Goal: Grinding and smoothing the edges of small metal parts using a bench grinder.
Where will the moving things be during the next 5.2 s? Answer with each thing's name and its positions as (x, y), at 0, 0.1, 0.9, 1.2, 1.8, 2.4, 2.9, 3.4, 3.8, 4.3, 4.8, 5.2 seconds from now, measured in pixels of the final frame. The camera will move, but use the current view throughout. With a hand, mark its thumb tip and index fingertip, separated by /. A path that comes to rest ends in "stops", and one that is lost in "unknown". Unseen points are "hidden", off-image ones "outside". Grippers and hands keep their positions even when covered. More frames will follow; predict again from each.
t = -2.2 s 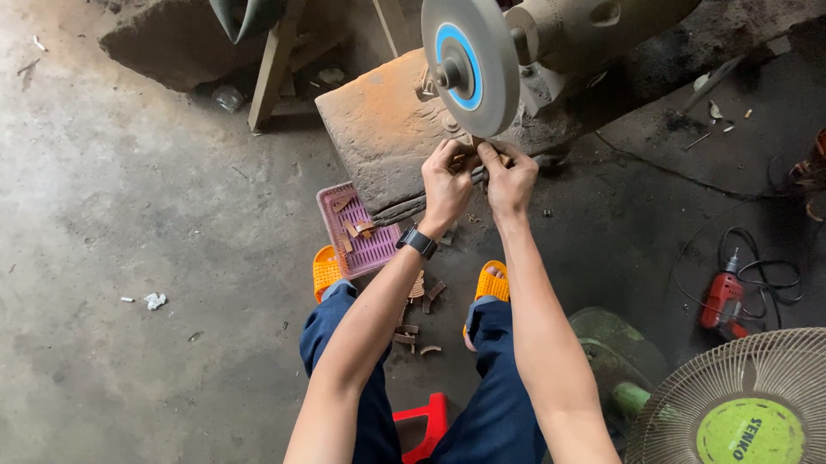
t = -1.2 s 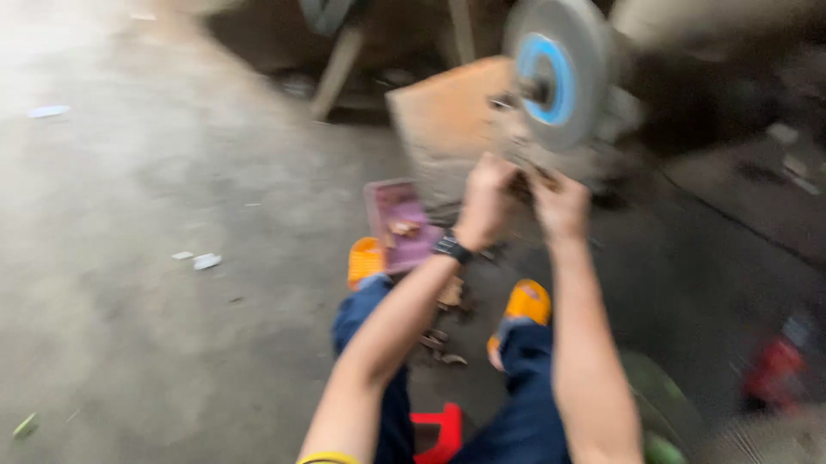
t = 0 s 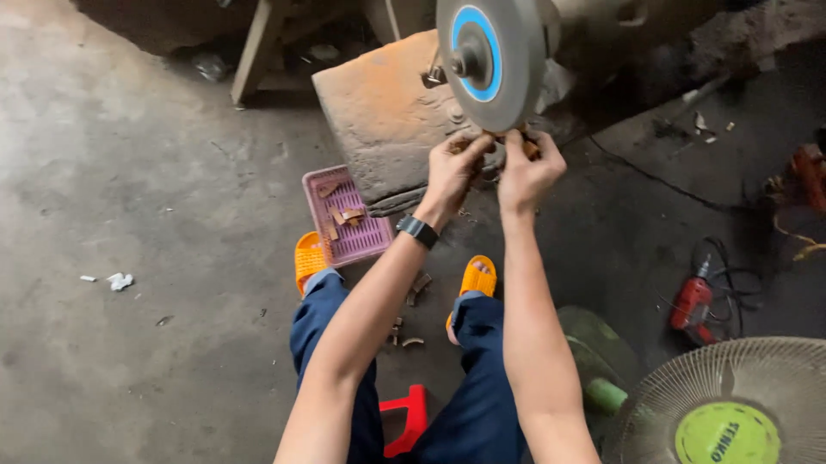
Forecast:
small curved brown metal piece: (498, 135) (487, 133) (485, 140) (474, 137) (467, 135) (468, 140) (490, 170) (505, 178) (491, 164) (479, 179) (488, 178) (490, 173)
small curved brown metal piece: hidden hidden hidden hidden hidden hidden (473, 159) (494, 137) (483, 133) (468, 144) (477, 139) (480, 137)
handful of small brown metal pieces: (460, 146) (450, 144) (455, 149) (447, 149) (440, 147) (441, 154) (456, 169) (455, 148) (451, 142) (440, 164) (453, 149) (456, 144)
left hand: (493, 137)/(489, 140) (481, 136)/(477, 138) (484, 143)/(473, 141) (473, 141)/(461, 141) (464, 142)/(454, 141) (467, 150)/(455, 147) (476, 163)/(475, 153) (481, 139)/(480, 143) (476, 131)/(473, 135) (461, 154)/(454, 144) (483, 143)/(471, 139) (486, 137)/(474, 133)
right hand: (521, 132)/(517, 136) (502, 131)/(503, 133) (490, 140)/(488, 131) (485, 145)/(480, 132) (478, 145)/(471, 142) (468, 144)/(464, 132) (483, 172)/(475, 171) (500, 136)/(506, 138) (492, 129)/(496, 133) (479, 143)/(474, 159) (492, 141)/(487, 157) (497, 135)/(492, 152)

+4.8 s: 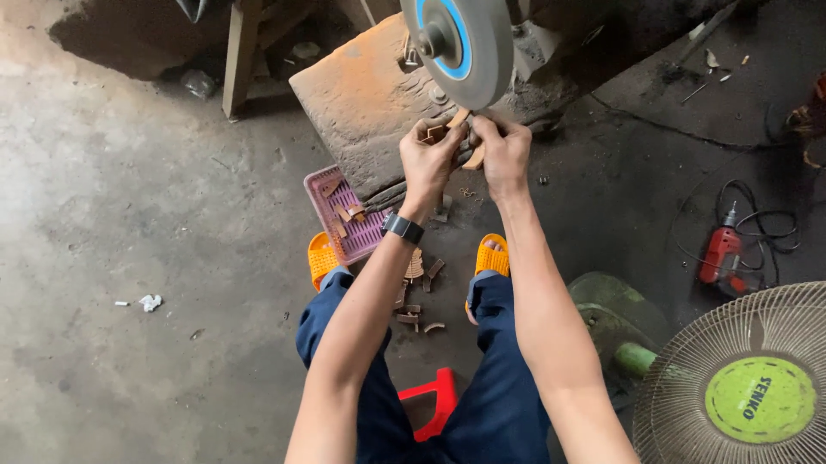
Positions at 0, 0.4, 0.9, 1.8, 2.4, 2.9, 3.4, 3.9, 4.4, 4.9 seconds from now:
small curved brown metal piece: (475, 157) (475, 151) (473, 161) (376, 263) hidden hidden hidden hidden hidden hidden
small curved brown metal piece: (458, 119) (461, 115) (456, 120) (377, 256) hidden hidden hidden hidden hidden hidden
small curved brown metal piece: hidden hidden hidden hidden (315, 174) (466, 178) (476, 127) (465, 118) (460, 116) (459, 115)
handful of small brown metal pieces: (435, 133) (438, 126) (432, 135) (271, 188) (308, 192) (449, 195) (463, 151) (449, 140) stops
left hand: (464, 122)/(452, 120) (467, 115)/(455, 113) (463, 126)/(449, 122) (241, 157)/(242, 163) (317, 183)/(316, 179) (468, 193)/(459, 184) (482, 157)/(471, 138) (468, 135)/(460, 132) stops
right hand: (474, 118)/(471, 136) (477, 112)/(474, 130) (473, 120)/(470, 130) (375, 254)/(386, 269) (383, 231)/(382, 230) (463, 185)/(459, 194) (474, 128)/(484, 133) (462, 117)/(469, 119) (458, 116)/(465, 117) (451, 116)/(457, 114)

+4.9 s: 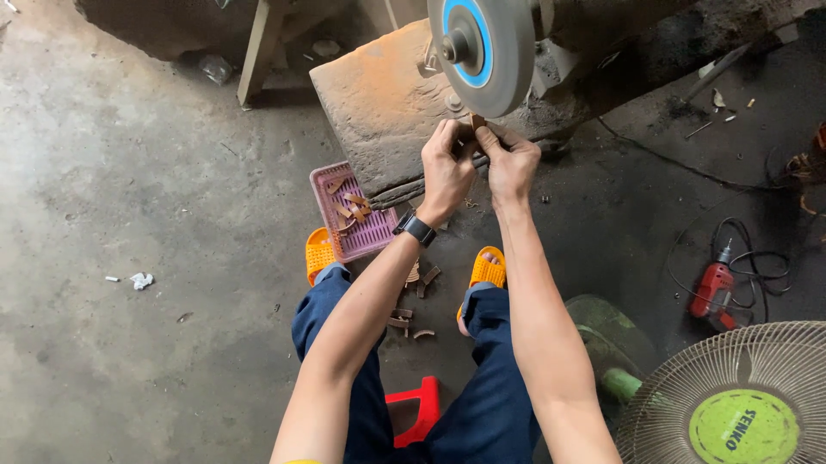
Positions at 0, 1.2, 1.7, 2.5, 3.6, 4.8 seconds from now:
small curved brown metal piece: (478, 122) (486, 124) (478, 123) (484, 124) (465, 139) (470, 118)
handful of small brown metal pieces: (462, 144) (471, 145) (462, 145) (467, 144) (455, 160) (446, 132)
left hand: (481, 142)/(475, 138) (487, 140)/(482, 138) (482, 140)/(476, 139) (487, 139)/(480, 137) (461, 157)/(457, 150) (468, 123)/(465, 126)
right hand: (469, 122)/(475, 121) (482, 122)/(488, 122) (473, 121)/(479, 122) (476, 119)/(482, 120) (448, 143)/(457, 138) (476, 113)/(485, 115)

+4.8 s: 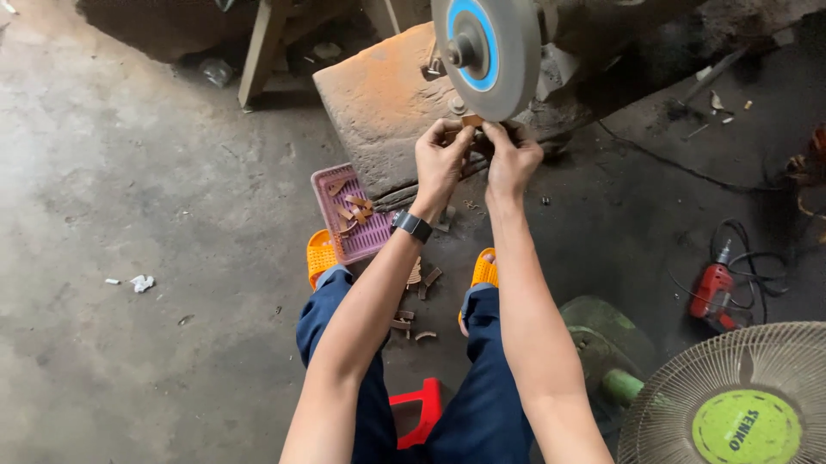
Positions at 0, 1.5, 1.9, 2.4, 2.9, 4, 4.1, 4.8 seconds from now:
small curved brown metal piece: (474, 121) (470, 127) (476, 130) (469, 147) (494, 123) (471, 130) stops
handful of small brown metal pieces: (449, 135) (449, 139) (455, 142) (444, 160) (461, 136) (444, 146) (445, 145) (450, 143)
left hand: (471, 126)/(468, 130) (471, 132)/(462, 131) (475, 133)/(465, 133) (472, 153)/(463, 143) (484, 128)/(479, 131) (463, 139)/(454, 138) (467, 137)/(457, 137) (470, 133)/(460, 133)
right hand: (480, 117)/(489, 118) (476, 133)/(472, 116) (481, 135)/(481, 117) (473, 153)/(470, 142) (502, 120)/(505, 120) (480, 141)/(474, 121) (482, 141)/(474, 124) (477, 141)/(474, 117)

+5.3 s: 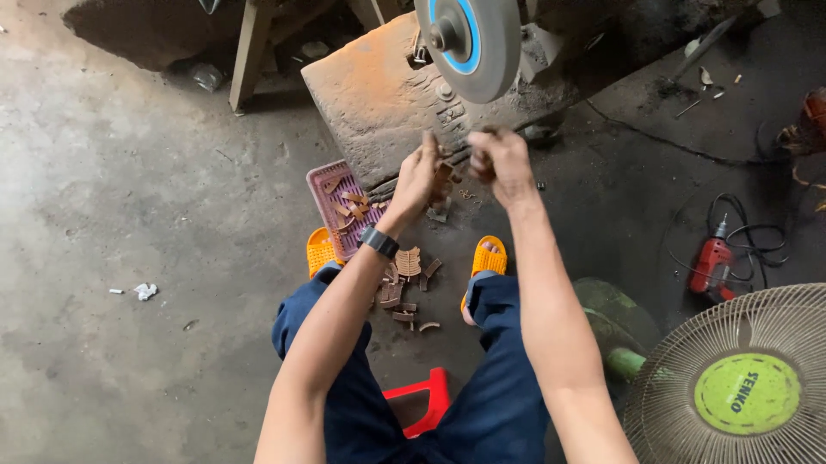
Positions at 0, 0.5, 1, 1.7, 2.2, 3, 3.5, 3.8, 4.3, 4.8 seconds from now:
small curved brown metal piece: hidden (472, 153) (487, 118) (470, 111) (468, 111) (476, 110) stops
handful of small brown metal pieces: (445, 173) (456, 169) (464, 137) (452, 134) (451, 133) (456, 132) (454, 133) (446, 133) (450, 131) (454, 132)
left hand: (431, 134)/(447, 158) (472, 147)/(472, 148) (496, 132)/(488, 128) (475, 125)/(468, 126) (474, 126)/(467, 127) (479, 124)/(473, 127) (478, 124)/(474, 122) (471, 124)/(467, 125) (474, 121)/(469, 123) (480, 121)/(472, 122)
right hand: (472, 135)/(480, 137) (472, 135)/(479, 124) (487, 119)/(486, 124) (467, 104)/(467, 109) (467, 104)/(468, 109) (474, 105)/(475, 109) (471, 104)/(474, 108) (463, 105)/(465, 107) (466, 103)/(466, 107) (470, 102)/(473, 108)

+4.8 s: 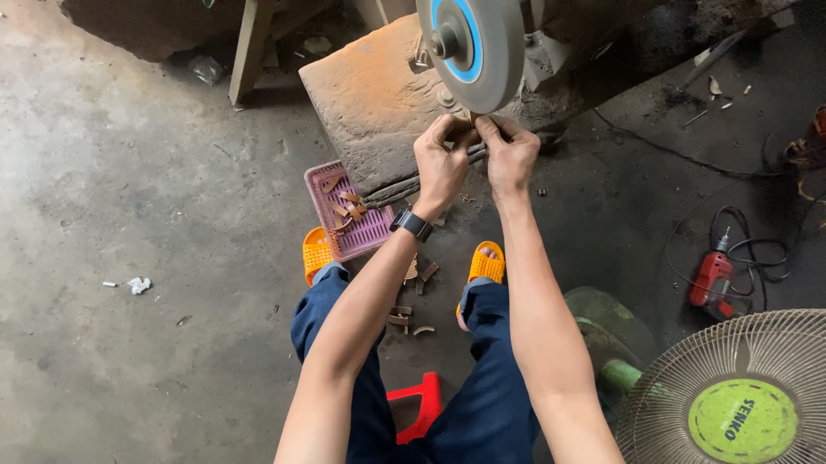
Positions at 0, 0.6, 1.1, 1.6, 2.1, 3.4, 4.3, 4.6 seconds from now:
left hand: (480, 130)/(472, 132) (474, 131)/(468, 132) (468, 133)/(463, 134) (459, 140)/(443, 121) (470, 116)/(467, 116) (468, 131)/(458, 133) stops
right hand: (471, 111)/(474, 117) (463, 112)/(467, 115) (458, 109)/(463, 121) (477, 128)/(482, 137) (487, 105)/(489, 119) (477, 130)/(467, 104) (473, 135)/(469, 117) (469, 128)/(465, 106)

